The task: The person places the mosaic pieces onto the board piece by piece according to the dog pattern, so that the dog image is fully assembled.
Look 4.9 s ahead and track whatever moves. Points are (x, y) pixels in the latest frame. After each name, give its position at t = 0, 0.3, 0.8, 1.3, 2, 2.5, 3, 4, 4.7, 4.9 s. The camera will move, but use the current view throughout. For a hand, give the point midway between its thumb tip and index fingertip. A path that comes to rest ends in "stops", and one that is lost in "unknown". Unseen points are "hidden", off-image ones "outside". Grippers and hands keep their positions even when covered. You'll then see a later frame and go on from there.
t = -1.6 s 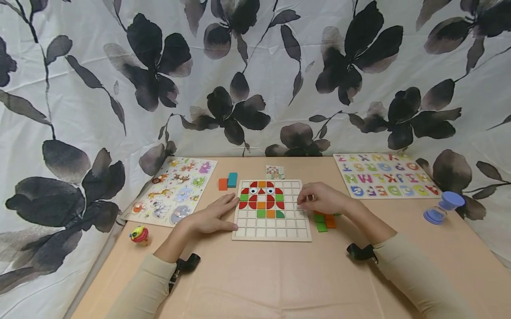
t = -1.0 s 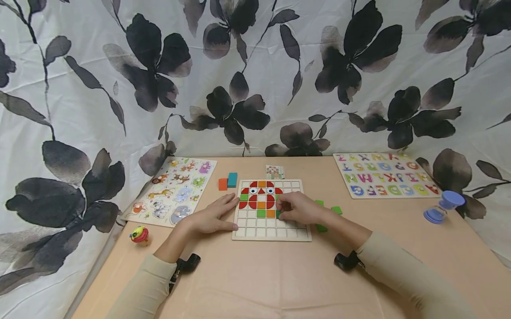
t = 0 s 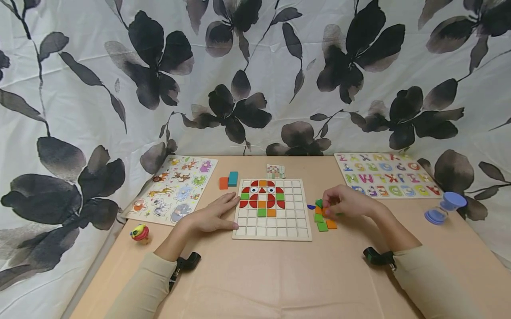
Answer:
dark green quarter-circle tile: (319, 203) (319, 203) (319, 202) (319, 202) (295, 207) (288, 213) stops
orange square tile: (326, 214) (286, 211) (280, 213) stops
small blue tile: (311, 206) (311, 206) (311, 206) (311, 206) hidden hidden hidden (301, 213) stops
right hand: (321, 211) (287, 209) (278, 212) (314, 203) (295, 208) (286, 213) (295, 205) (301, 214) (297, 217) (298, 217)

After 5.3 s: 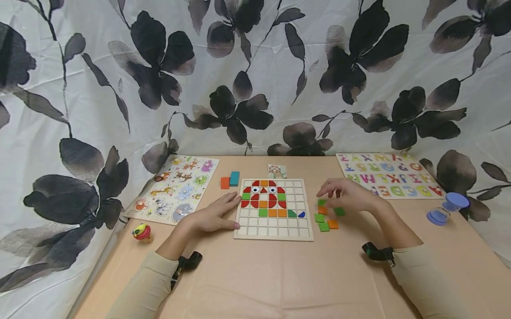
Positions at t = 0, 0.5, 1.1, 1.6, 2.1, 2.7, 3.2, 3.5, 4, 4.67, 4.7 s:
green square tile: (339, 212) (336, 208) (263, 220) stops
orange square tile: (323, 210) (323, 210) (323, 210) (323, 210) (323, 210) (322, 210) (328, 211) (330, 209) (272, 219) stops
right hand: (321, 204) (335, 210) (263, 223) (262, 225) (315, 208) (320, 213) (327, 214) (326, 211) (272, 219) (288, 218) (293, 218)

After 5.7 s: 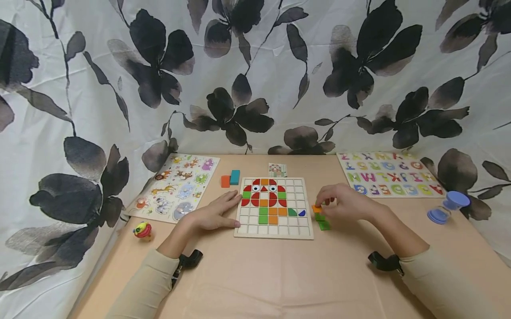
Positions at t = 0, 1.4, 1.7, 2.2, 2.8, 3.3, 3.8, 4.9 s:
orange square tile: (317, 209) (283, 220) stops
green square tile: (321, 201) (321, 201) (321, 201) (318, 200) (293, 220) stops
green square tile: (319, 217) (319, 217) (319, 217) (319, 217) hidden hidden (319, 216) (266, 223)
right hand: (317, 213) (296, 206) (318, 199) (317, 199) (291, 220) (297, 217) (318, 216) (264, 219)

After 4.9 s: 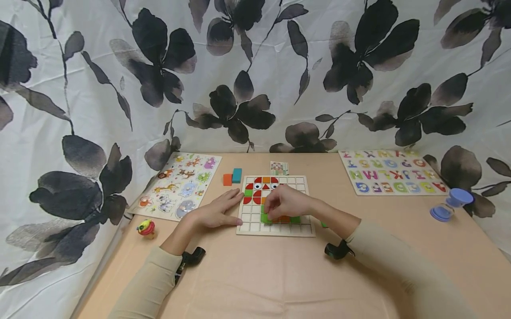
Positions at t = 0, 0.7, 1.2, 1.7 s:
right hand: (266, 217) (262, 228) (309, 217) unknown

